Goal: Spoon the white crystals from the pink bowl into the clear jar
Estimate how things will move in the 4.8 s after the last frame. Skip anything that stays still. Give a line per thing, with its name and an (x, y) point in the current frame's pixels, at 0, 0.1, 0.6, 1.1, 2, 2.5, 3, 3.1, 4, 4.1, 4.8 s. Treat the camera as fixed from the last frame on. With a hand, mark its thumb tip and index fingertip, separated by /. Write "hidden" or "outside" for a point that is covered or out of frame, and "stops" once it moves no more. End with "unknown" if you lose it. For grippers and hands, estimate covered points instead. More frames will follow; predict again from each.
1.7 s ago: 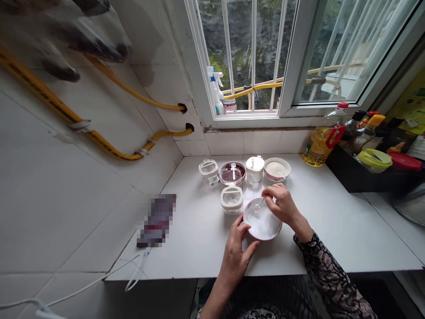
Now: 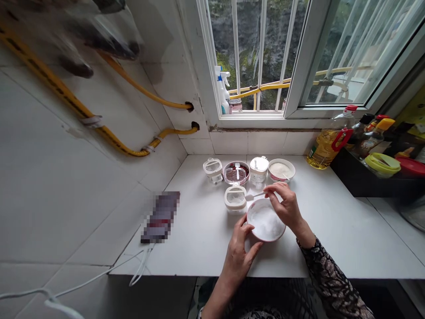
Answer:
small white plastic spoon: (256, 196) (262, 202) (263, 207) (258, 195) (270, 204) (271, 206) (266, 211) (268, 208) (263, 209) (265, 207) (244, 199)
right hand: (267, 192)/(261, 194) (270, 193)/(264, 197) (273, 197)/(268, 201) (269, 190)/(264, 191) (278, 195)/(274, 201) (277, 198)/(274, 206) (271, 201)/(269, 208) (274, 198)/(271, 205) (272, 199)/(268, 204) (275, 197)/(270, 202) (257, 197)/(249, 200)

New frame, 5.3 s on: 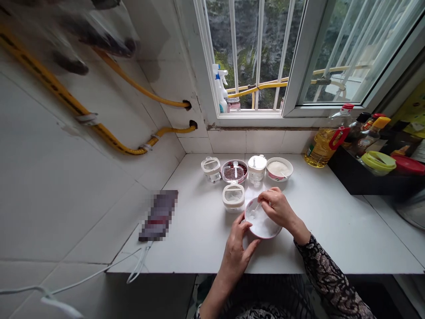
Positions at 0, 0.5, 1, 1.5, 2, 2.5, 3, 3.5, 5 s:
small white plastic spoon: (256, 207) (261, 205) (260, 191) (254, 191) (259, 204) (260, 202) (242, 195) (262, 204) (242, 193)
right hand: (264, 199)/(259, 204) (272, 195)/(267, 198) (269, 189)/(265, 190) (266, 189)/(259, 191) (267, 197)/(262, 202) (271, 192)/(266, 195) (256, 193)/(248, 196) (267, 196)/(264, 202) (258, 193)/(249, 195)

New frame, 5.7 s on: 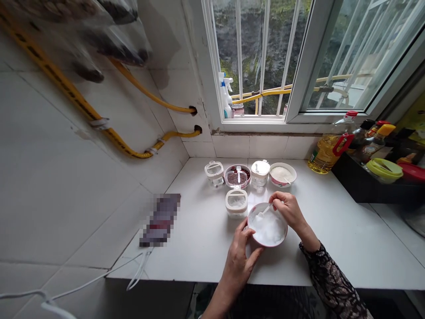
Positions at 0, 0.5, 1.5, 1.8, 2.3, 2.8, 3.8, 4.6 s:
small white plastic spoon: (265, 211) (265, 213) (259, 214) (264, 212) (260, 197) (256, 196) (264, 211) (256, 196)
right hand: (274, 201)/(270, 206) (274, 202)/(269, 207) (267, 206)/(263, 212) (274, 202)/(269, 206) (271, 194)/(267, 196) (269, 194)/(263, 197) (275, 200)/(270, 203) (268, 193)/(264, 194)

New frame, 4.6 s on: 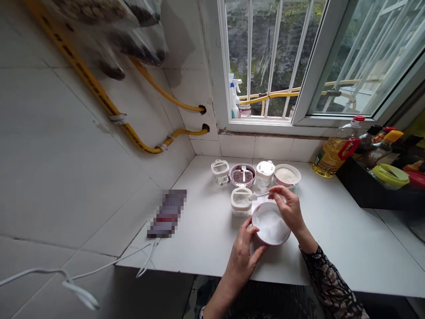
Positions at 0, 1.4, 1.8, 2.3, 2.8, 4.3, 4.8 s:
small white plastic spoon: (261, 195) (268, 211) (266, 203) (255, 196) (265, 212) (249, 200) (264, 213)
right hand: (273, 193)/(269, 193) (279, 201)/(274, 205) (278, 196)/(274, 197) (269, 197)/(262, 197) (273, 205)/(269, 210) (264, 199)/(255, 201) (272, 207)/(266, 213)

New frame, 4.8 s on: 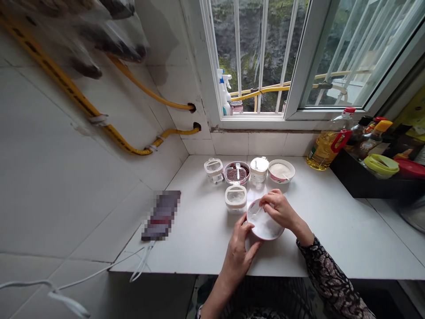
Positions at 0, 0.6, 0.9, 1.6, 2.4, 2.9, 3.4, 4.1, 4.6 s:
small white plastic spoon: (258, 209) (264, 207) (263, 207) (242, 198) (261, 209) (262, 202) (243, 196) (261, 209) (265, 206)
right hand: (266, 203)/(261, 208) (275, 196)/(270, 200) (274, 195)/(270, 198) (255, 195)/(246, 199) (272, 198)/(267, 202) (272, 192)/(268, 194) (257, 195)/(248, 198) (269, 199)/(265, 205) (276, 195)/(271, 198)

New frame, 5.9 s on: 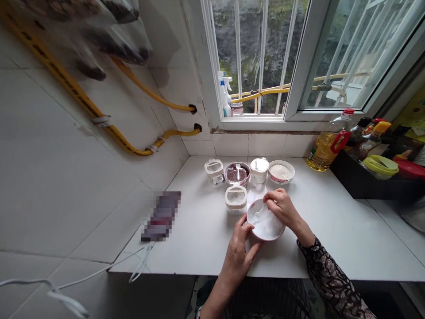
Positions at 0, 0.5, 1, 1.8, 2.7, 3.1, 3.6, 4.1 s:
small white plastic spoon: (261, 209) (263, 208) (246, 193) (267, 204) (265, 206) (264, 206) stops
right hand: (267, 200)/(263, 206) (273, 196)/(269, 199) (258, 193)/(251, 195) (270, 198)/(266, 203) (274, 196)/(269, 200) (273, 195)/(269, 201) (267, 201)/(263, 207) (271, 198)/(267, 202)

